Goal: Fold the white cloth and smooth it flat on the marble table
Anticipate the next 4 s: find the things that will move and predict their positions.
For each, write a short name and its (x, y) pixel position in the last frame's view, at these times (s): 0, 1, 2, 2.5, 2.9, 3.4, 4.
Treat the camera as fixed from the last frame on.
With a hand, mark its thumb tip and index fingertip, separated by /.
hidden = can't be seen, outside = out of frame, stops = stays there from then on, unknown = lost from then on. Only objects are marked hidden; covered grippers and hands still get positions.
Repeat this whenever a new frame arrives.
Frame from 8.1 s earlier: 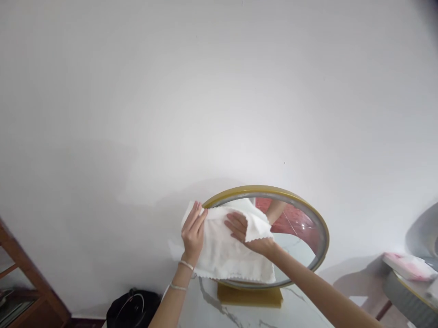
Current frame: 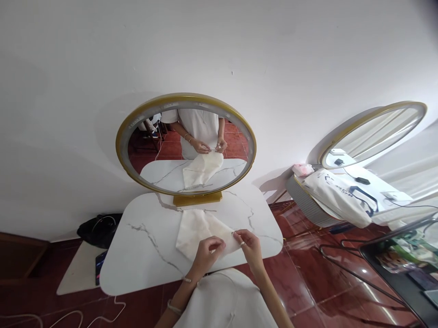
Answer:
white cloth with scalloped edges: (204, 233) (223, 238) (280, 204) (298, 236) (276, 243) (250, 231) (242, 231)
left hand: (226, 244)/(226, 249) (197, 254)/(193, 260) (233, 182)/(228, 180) (244, 256)/(232, 249) (234, 212)/(226, 210) (217, 198)/(220, 196) (229, 207)/(222, 198)
right hand: (235, 234)/(234, 236) (271, 215)/(277, 212) (330, 185)/(331, 182) (359, 237)/(357, 226) (294, 199)/(294, 197) (262, 187)/(264, 186) (243, 208)/(241, 198)

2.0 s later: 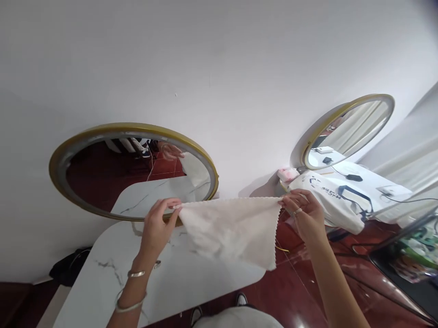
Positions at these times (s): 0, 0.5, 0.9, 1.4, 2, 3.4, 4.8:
white cloth with scalloped edges: (233, 228) (254, 267) (246, 271) (229, 254) (223, 254) (227, 221) (224, 244)
left hand: (180, 208)/(179, 205) (184, 302)/(177, 292) (198, 238)/(192, 236) (193, 219)/(196, 216) (209, 226)/(203, 216) (221, 216)/(218, 207) (228, 260)/(229, 243)
right hand: (286, 199)/(291, 194) (325, 260)/(325, 244) (265, 214)/(268, 210) (243, 200)/(244, 199) (225, 225)/(223, 214) (235, 210)/(235, 201) (238, 262)/(238, 242)

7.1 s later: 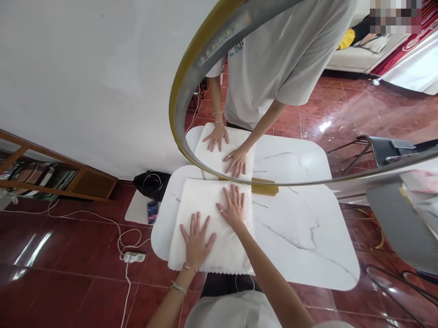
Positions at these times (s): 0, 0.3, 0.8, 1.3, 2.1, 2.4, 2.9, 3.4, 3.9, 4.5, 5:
white cloth with scalloped edges: (214, 225) (232, 225) (201, 223) (197, 209) (190, 213) (188, 220) (189, 226) (190, 230) (196, 216) (219, 221) (269, 230)
left hand: (211, 231)/(208, 216) (229, 229)/(228, 214) (201, 231)/(201, 215) (199, 187)/(201, 176) (185, 214)/(187, 199) (182, 223)/(183, 208) (178, 233)/(180, 217) unknown
right hand: (217, 203)/(223, 188) (236, 201)/(246, 186) (211, 203)/(218, 188) (206, 184)/(213, 174) (202, 192)/(201, 187) (196, 207)/(198, 193) (195, 220)/(197, 205) (194, 228)/(197, 213) (203, 206)/(206, 193) (220, 220)/(222, 203) (269, 230)/(270, 214)

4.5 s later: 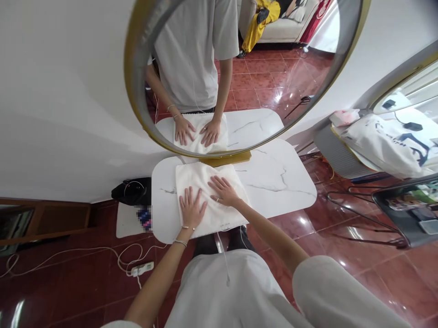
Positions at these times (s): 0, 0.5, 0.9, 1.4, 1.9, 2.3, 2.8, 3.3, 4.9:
white cloth with scalloped edges: (211, 198) (252, 189) (258, 188) (236, 191) (241, 189) (252, 197) (330, 112) (297, 94) hidden
right hand: (211, 196)/(209, 183) (253, 189)/(250, 177) (258, 189)/(258, 174) (235, 195)/(233, 178) (242, 193)/(240, 179) (261, 185)/(257, 182) (308, 131)/(334, 113) (321, 80)/(327, 62) unknown

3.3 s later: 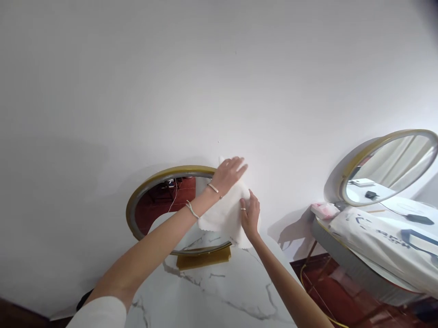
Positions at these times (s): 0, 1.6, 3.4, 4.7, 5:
white cloth with scalloped edges: (228, 210) hidden (238, 277) (224, 289) (230, 294)

